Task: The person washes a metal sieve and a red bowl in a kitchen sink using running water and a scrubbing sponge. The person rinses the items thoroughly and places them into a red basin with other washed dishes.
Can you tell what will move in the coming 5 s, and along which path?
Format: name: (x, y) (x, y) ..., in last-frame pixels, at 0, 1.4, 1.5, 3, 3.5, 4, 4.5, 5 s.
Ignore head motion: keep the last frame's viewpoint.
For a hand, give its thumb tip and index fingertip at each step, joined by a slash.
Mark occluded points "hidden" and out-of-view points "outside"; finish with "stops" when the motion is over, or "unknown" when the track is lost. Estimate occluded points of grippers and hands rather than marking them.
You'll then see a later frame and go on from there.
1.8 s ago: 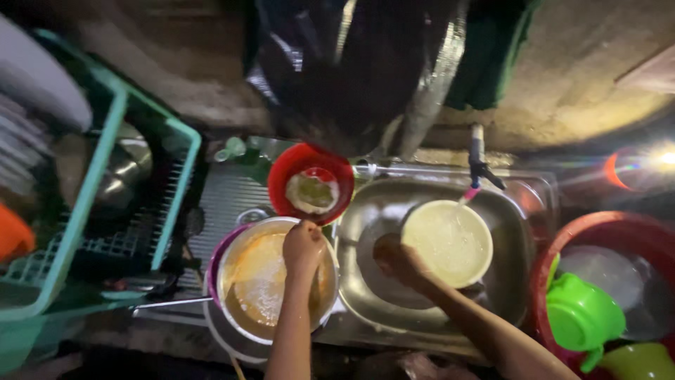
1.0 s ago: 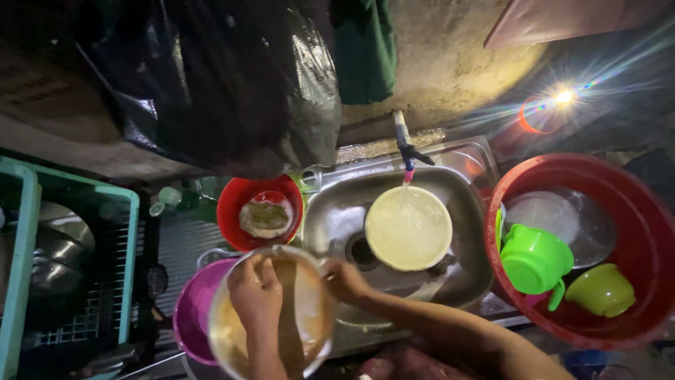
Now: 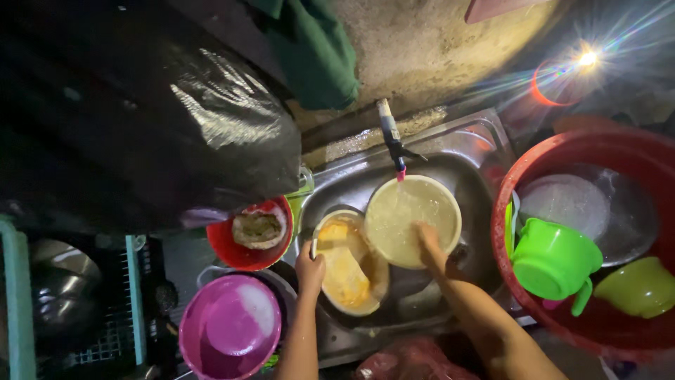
round metal sieve: (350, 263) (352, 251) (350, 249) (361, 251) (388, 222) (372, 221) (382, 243) (385, 250)
black faucet handle: (412, 154) (412, 154) (412, 154) (412, 154) (412, 154) (412, 154) (412, 154) (415, 172)
left hand: (319, 254)/(312, 239) (329, 237)/(322, 226) (329, 235)/(322, 225) (348, 229)/(332, 223) (349, 238)/(342, 233) (340, 233)/(331, 230) (325, 236)/(335, 241) (331, 239)/(345, 245)
right hand: (420, 220)/(414, 223) (369, 266)/(359, 261) (366, 251)/(357, 251) (384, 237)/(380, 237) (437, 215)/(421, 211) (417, 203)/(410, 204) (430, 217)/(418, 226) (424, 176)/(425, 168)

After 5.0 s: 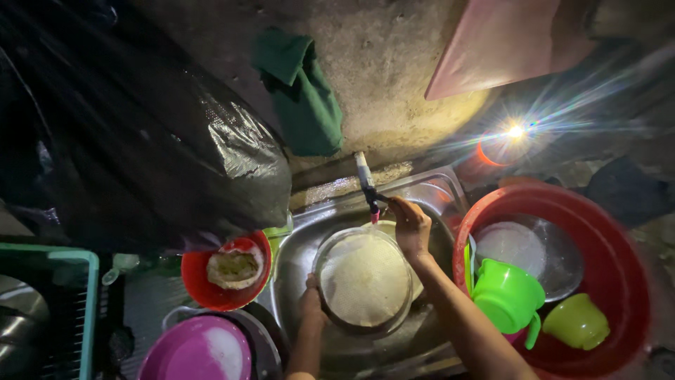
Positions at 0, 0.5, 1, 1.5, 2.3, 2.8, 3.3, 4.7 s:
round metal sieve: (363, 280) (368, 271) (360, 262) (352, 247) (340, 266) (362, 277) (348, 260) (350, 266)
left hand: (310, 272)/(324, 278) (313, 265)/(327, 266) (306, 258)/(320, 259) (299, 248)/(314, 247) (365, 237)/(350, 224) (344, 234)/(336, 236) (293, 262)/(313, 259) (392, 258)/(380, 232)
right hand: (393, 203)/(394, 197) (396, 204)/(401, 195) (409, 239)/(401, 242) (402, 225)/(395, 228) (394, 248)/(387, 248) (382, 235)/(379, 238) (401, 254)/(389, 258) (406, 254)/(396, 256)

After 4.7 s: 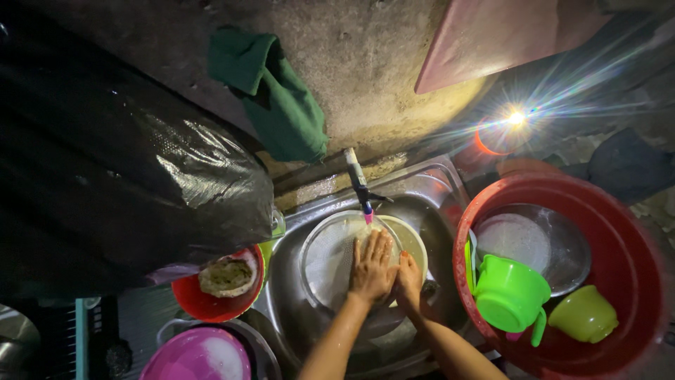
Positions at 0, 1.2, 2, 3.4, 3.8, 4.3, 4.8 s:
round metal sieve: (349, 264) (358, 273) (360, 246) (349, 264) (338, 259) (355, 258) (365, 268)
black faucet handle: (380, 197) (380, 197) (380, 197) (380, 197) (372, 208) (367, 211) (367, 211)
left hand: (392, 258)/(380, 231) (332, 227)/(327, 233) (308, 266)/(320, 260) (299, 284)/(296, 271) (295, 276)/(287, 265) (312, 277)/(306, 258) (321, 271)/(321, 256)
right hand: (406, 251)/(396, 253) (397, 238)/(393, 244) (415, 243)/(404, 239) (405, 231)/(397, 222) (380, 216)/(383, 203) (370, 239)/(373, 233) (401, 243)/(397, 222)

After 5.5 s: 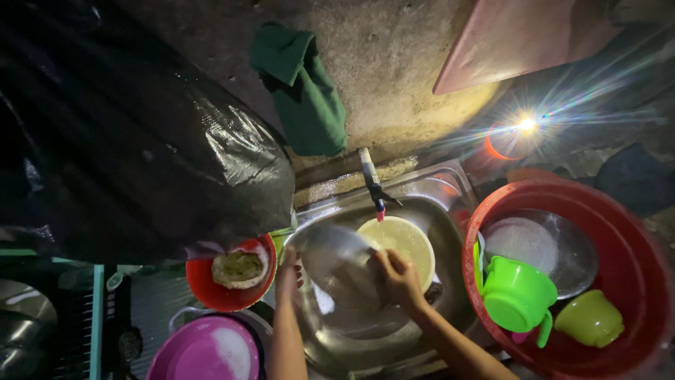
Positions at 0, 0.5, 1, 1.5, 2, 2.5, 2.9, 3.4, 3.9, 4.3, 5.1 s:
round metal sieve: (340, 274) (369, 246) (347, 260) (343, 265) (369, 272) (461, 277) (550, 291) (548, 282) (554, 305) (546, 281) (546, 281)
left hand: (290, 249)/(301, 257) (316, 256)/(324, 256) (301, 260)/(308, 258) (293, 263)/(304, 262) (313, 271)/(315, 267) (433, 301)/(410, 271) (535, 302)/(504, 271) (530, 280)/(502, 259) (545, 307)/(520, 282) (539, 361)/(514, 338) (317, 335)/(323, 336)
right hand: (380, 261)/(375, 262) (415, 244)/(400, 244) (403, 197)/(400, 189) (402, 207)/(408, 202) (433, 262)/(420, 262) (541, 285)/(535, 271) (632, 310)/(628, 292) (633, 298)/(627, 281) (644, 323)/(630, 317) (593, 328)/(597, 314) (393, 346)/(389, 337)

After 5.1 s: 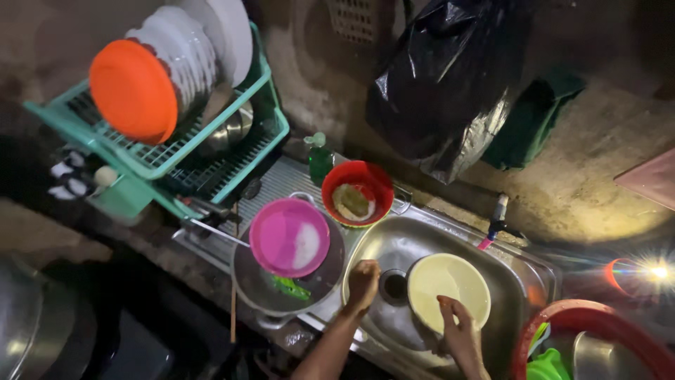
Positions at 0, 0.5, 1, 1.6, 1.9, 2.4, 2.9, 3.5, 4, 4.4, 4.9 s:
small red plastic bowl: (358, 193) (349, 178) (393, 231) (395, 250) (398, 246) (407, 236) (407, 246) (443, 267) (464, 297) (457, 289) (424, 266)
yellow-green scrubbing sponge: (352, 202) (346, 187) (383, 234) (389, 252) (393, 249) (398, 237) (388, 260) (403, 261) (416, 290) (445, 269) (419, 258)
lime green bowl: hidden hidden hidden (359, 246) (351, 251) (355, 280) stops
left hand: (375, 261)/(377, 267) (359, 198)/(359, 196) (378, 254)/(375, 248) (383, 270)/(377, 261) (380, 267)/(377, 270) (380, 259)/(380, 252) (375, 252)/(378, 239) (402, 270)/(394, 241) (420, 295)/(407, 257) (415, 288)/(408, 254) (389, 267)/(382, 241)
right hand: (444, 301)/(440, 296) (424, 262)/(425, 258) (425, 256)/(429, 255) (418, 272)/(425, 272) (422, 269)/(428, 265) (433, 262)/(450, 243) (375, 265)/(379, 247) (400, 277)/(402, 270) (414, 301)/(409, 294) (416, 296)/(425, 280) (408, 281)/(404, 270)

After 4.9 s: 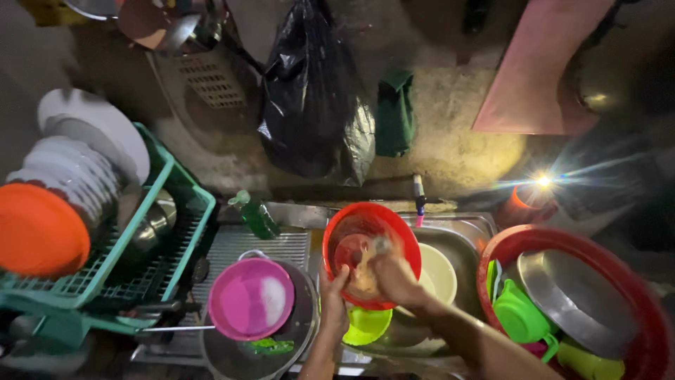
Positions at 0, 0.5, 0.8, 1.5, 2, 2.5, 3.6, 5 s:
small red plastic bowl: (371, 255) (361, 250) (374, 254) (399, 259) (401, 237) (390, 240) (383, 244) (391, 255)
yellow-green scrubbing sponge: (378, 253) (379, 245) (357, 255) (375, 252) (390, 257) (389, 267) (373, 264) (360, 264)
left hand: (345, 269)/(337, 251) (343, 264)/(334, 244) (354, 261)/(345, 239) (371, 268)/(357, 248) (380, 248)/(374, 230) (383, 248)/(379, 236) (360, 259)/(360, 249) (361, 265)/(352, 252)
right hand: (377, 278)/(371, 270) (358, 274)/(365, 271) (359, 264)/(352, 249) (369, 267)/(365, 248) (391, 268)/(388, 260) (386, 273)/(381, 276) (372, 271)/(373, 259) (360, 292)/(359, 274)

